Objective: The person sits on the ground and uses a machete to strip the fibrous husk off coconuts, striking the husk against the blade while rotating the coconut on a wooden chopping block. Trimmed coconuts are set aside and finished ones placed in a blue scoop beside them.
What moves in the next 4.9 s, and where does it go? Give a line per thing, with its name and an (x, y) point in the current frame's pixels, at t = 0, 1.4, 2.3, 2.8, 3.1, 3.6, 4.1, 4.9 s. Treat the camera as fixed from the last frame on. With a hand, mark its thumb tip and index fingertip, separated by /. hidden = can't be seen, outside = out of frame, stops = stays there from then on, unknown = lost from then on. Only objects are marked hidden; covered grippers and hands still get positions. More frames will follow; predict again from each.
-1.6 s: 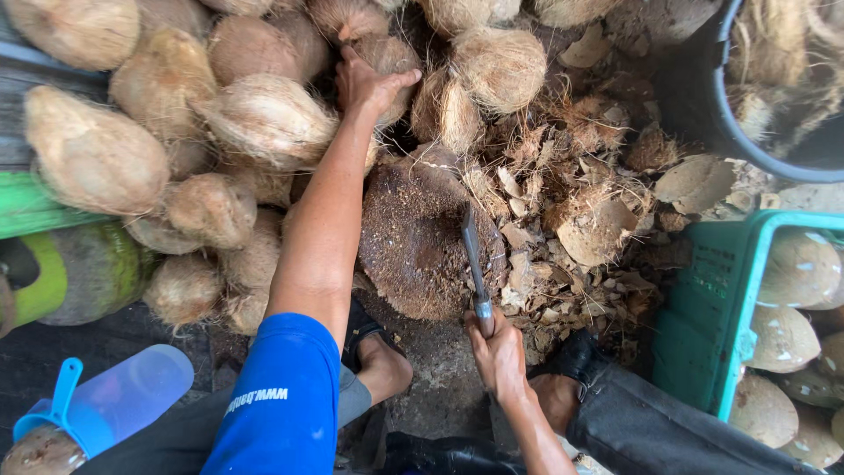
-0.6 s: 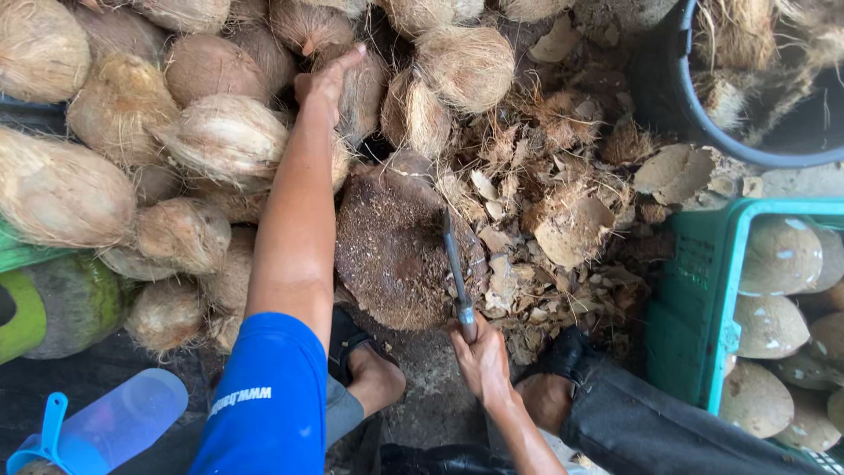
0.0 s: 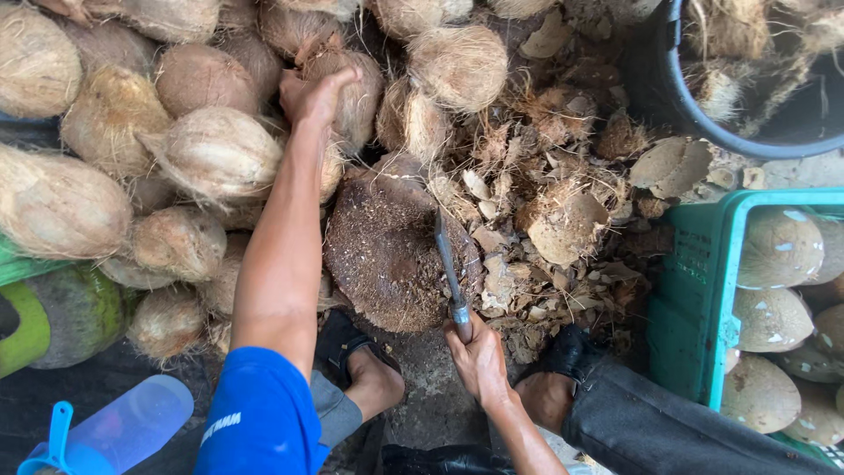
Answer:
machete with wooden handle: (454, 282) (546, 219) (540, 266) (572, 168) (589, 140) (556, 223) (494, 268) (539, 248)
brown fibrous coconut: (343, 95) (387, 180) (397, 186) (401, 206) (401, 205) (403, 184) (417, 194) (414, 202)
left hand: (357, 77)/(294, 73) (422, 187)/(356, 143) (363, 173)/(343, 158) (369, 193)/(349, 177) (370, 193)/(353, 179) (377, 168)/(349, 150) (397, 160)/(396, 152) (397, 174)/(393, 160)
right hand: (449, 325)/(453, 327) (515, 243)/(523, 239) (515, 259)/(518, 274) (544, 173)/(550, 185) (560, 149)/(564, 164) (530, 237)/(541, 243) (476, 280)/(494, 294) (496, 277)/(499, 299)

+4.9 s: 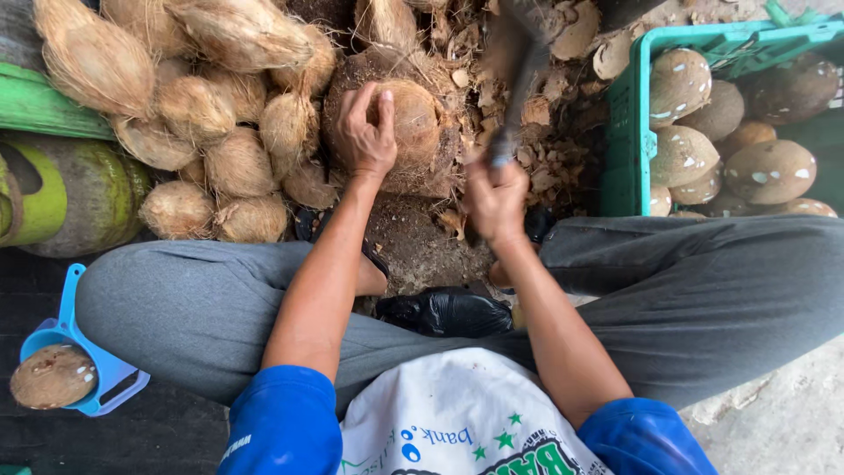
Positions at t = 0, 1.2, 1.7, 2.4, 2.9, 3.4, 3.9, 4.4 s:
machete with wooden handle: (505, 132) (453, 94) (526, 33) (542, 65) (490, 126) (504, 105) (545, 106) (497, 123)
brown fibrous coconut: (398, 125) (375, 122) (381, 125) (373, 110) (388, 108) (386, 102) (391, 113) (392, 114)
left hand: (382, 94)/(379, 88) (404, 115)/(371, 81) (403, 115)/(372, 86) (405, 118)/(361, 44) (391, 89)/(353, 87) (366, 78)/(337, 86) (372, 93)/(340, 87) (374, 96)/(343, 86)
right hand: (471, 162)/(475, 187) (431, 116)/(448, 116) (528, 40)/(511, 46) (512, 95)/(524, 98) (468, 151)/(478, 152) (475, 142)/(480, 149) (491, 129)/(488, 145) (462, 139)/(464, 163)

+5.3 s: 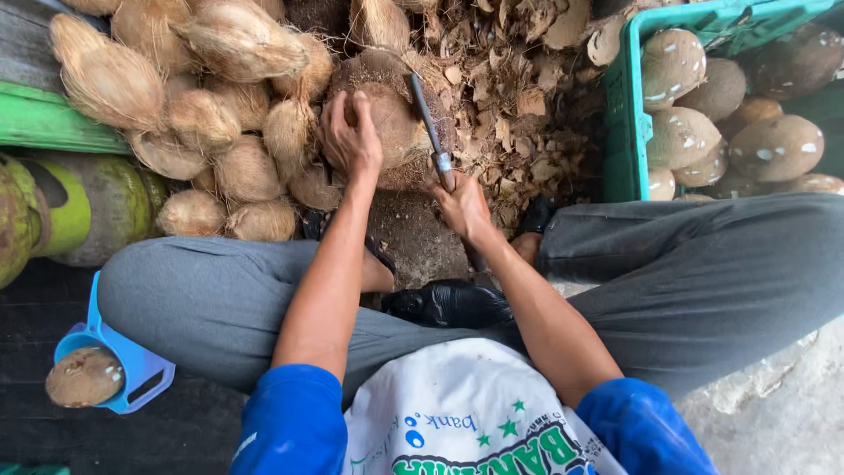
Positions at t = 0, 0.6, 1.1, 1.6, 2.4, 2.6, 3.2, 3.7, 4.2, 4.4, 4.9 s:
machete with wooden handle: (443, 164) (443, 164) (438, 166) (452, 155) (442, 168) (439, 166) (462, 125) (489, 114) (459, 145) (464, 118) (466, 120)
left hand: (362, 95)/(347, 95) (381, 108)/(348, 98) (373, 106)/(348, 95) (373, 85)/(363, 93) (385, 95)/(363, 92) (370, 100)/(348, 101) (365, 99)/(368, 113) (365, 98)/(369, 116) (367, 102)/(371, 115) (366, 104)/(370, 116) (357, 101)/(362, 123)
right hand: (430, 190)/(440, 202) (423, 181)/(430, 185) (423, 192)/(432, 202) (439, 181)/(441, 189) (425, 198)/(431, 200) (431, 197)/(445, 209) (446, 163)/(457, 181) (454, 151)/(462, 178) (438, 161)/(449, 178) (446, 156)/(456, 168) (452, 158)/(453, 164)

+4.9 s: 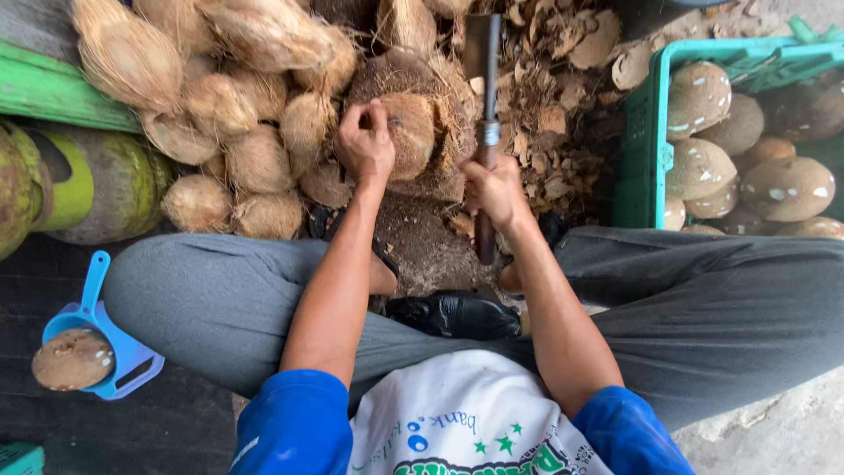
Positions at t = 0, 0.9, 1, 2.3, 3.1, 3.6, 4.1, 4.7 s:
machete with wooden handle: (489, 132) (494, 153) (494, 153) (494, 153) (494, 153) (494, 153) (494, 153) (510, 136)
brown fibrous coconut: (398, 135) (402, 138) (402, 138) (385, 124) (376, 126) (371, 125) (394, 117) (400, 130)
left hand: (375, 100)/(377, 122) (372, 103)/(381, 123) (371, 96)/(376, 122) (404, 101)/(366, 85) (400, 103)/(337, 92) (392, 118)/(346, 91) (413, 135)/(366, 68) (403, 112)/(380, 92)
right hand: (465, 166)/(466, 173) (443, 160)/(436, 84) (447, 158)/(445, 117) (637, 32)/(674, 34) (397, 152)/(405, 170) (587, 75)/(579, 106) unknown

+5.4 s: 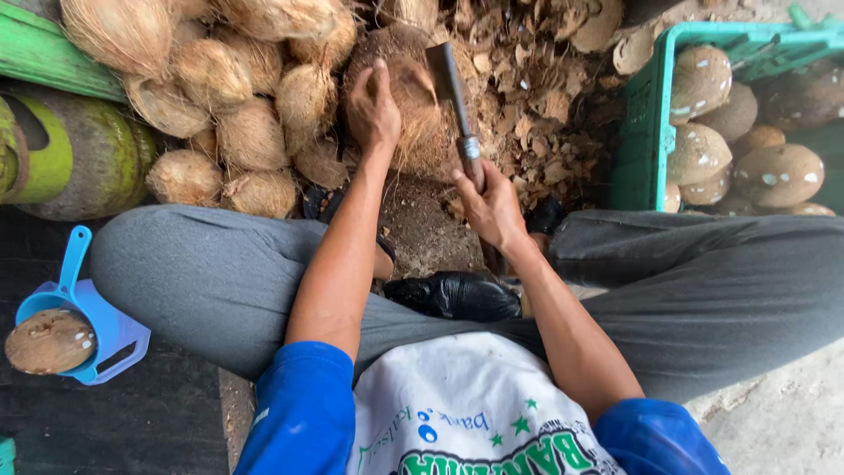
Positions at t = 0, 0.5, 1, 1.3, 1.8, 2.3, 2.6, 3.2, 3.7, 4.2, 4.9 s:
machete with wooden handle: (468, 148) (468, 143) (471, 136) (461, 151) (464, 139) (476, 124) (475, 131) (494, 120) (471, 148) (475, 140) (496, 121)
left hand: (377, 55)/(375, 62) (378, 60)/(382, 70) (379, 63)/(379, 75) (380, 65)/(376, 75) (381, 64)/(373, 74) (389, 65)/(375, 73) (389, 66)/(385, 78) (386, 67)/(384, 79) (384, 67)/(376, 75) (390, 69)/(383, 68) (391, 71)/(382, 69)
right hand: (459, 170)/(465, 180) (458, 164)/(457, 176) (453, 162)/(460, 183) (445, 162)/(454, 182) (446, 165)/(456, 183) (451, 157)/(466, 179) (451, 160)/(461, 181) (460, 150)/(471, 179) (451, 159)/(457, 184) (452, 156)/(462, 181) (458, 155)/(462, 178)

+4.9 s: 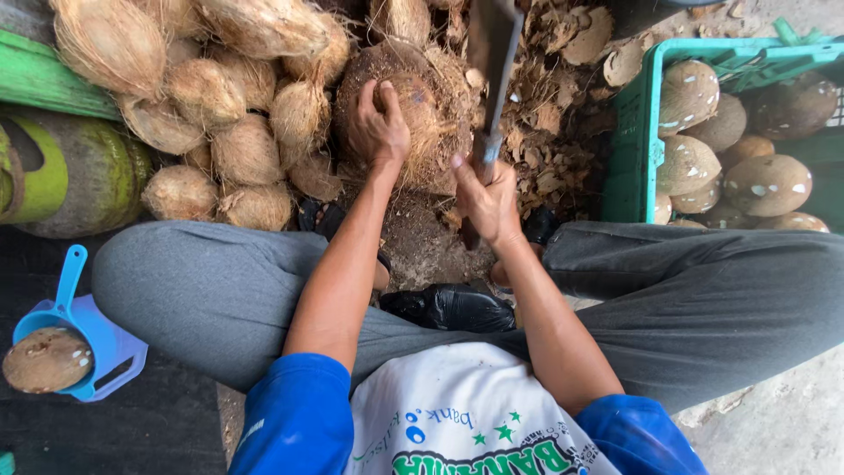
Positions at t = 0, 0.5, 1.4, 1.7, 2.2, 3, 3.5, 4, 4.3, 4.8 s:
machete with wooden handle: (489, 135) (475, 137) (487, 134) (469, 148) (477, 136) (464, 158) (457, 154) (462, 145) (456, 151) (474, 128)
left hand: (385, 83)/(376, 80) (381, 82)/(376, 86) (370, 61)/(379, 89) (373, 66)/(379, 91) (377, 65)/(381, 92) (385, 68)/(384, 87) (377, 69)/(384, 80) (385, 73)/(387, 83) stops
right hand: (452, 166)/(457, 189) (455, 167)/(469, 168) (458, 169)/(467, 189) (450, 171)/(461, 192) (450, 167)/(456, 182) (447, 168)/(453, 190) (439, 166)/(457, 191) (440, 167)/(459, 190) (442, 167)/(456, 192) (446, 159)/(457, 182)

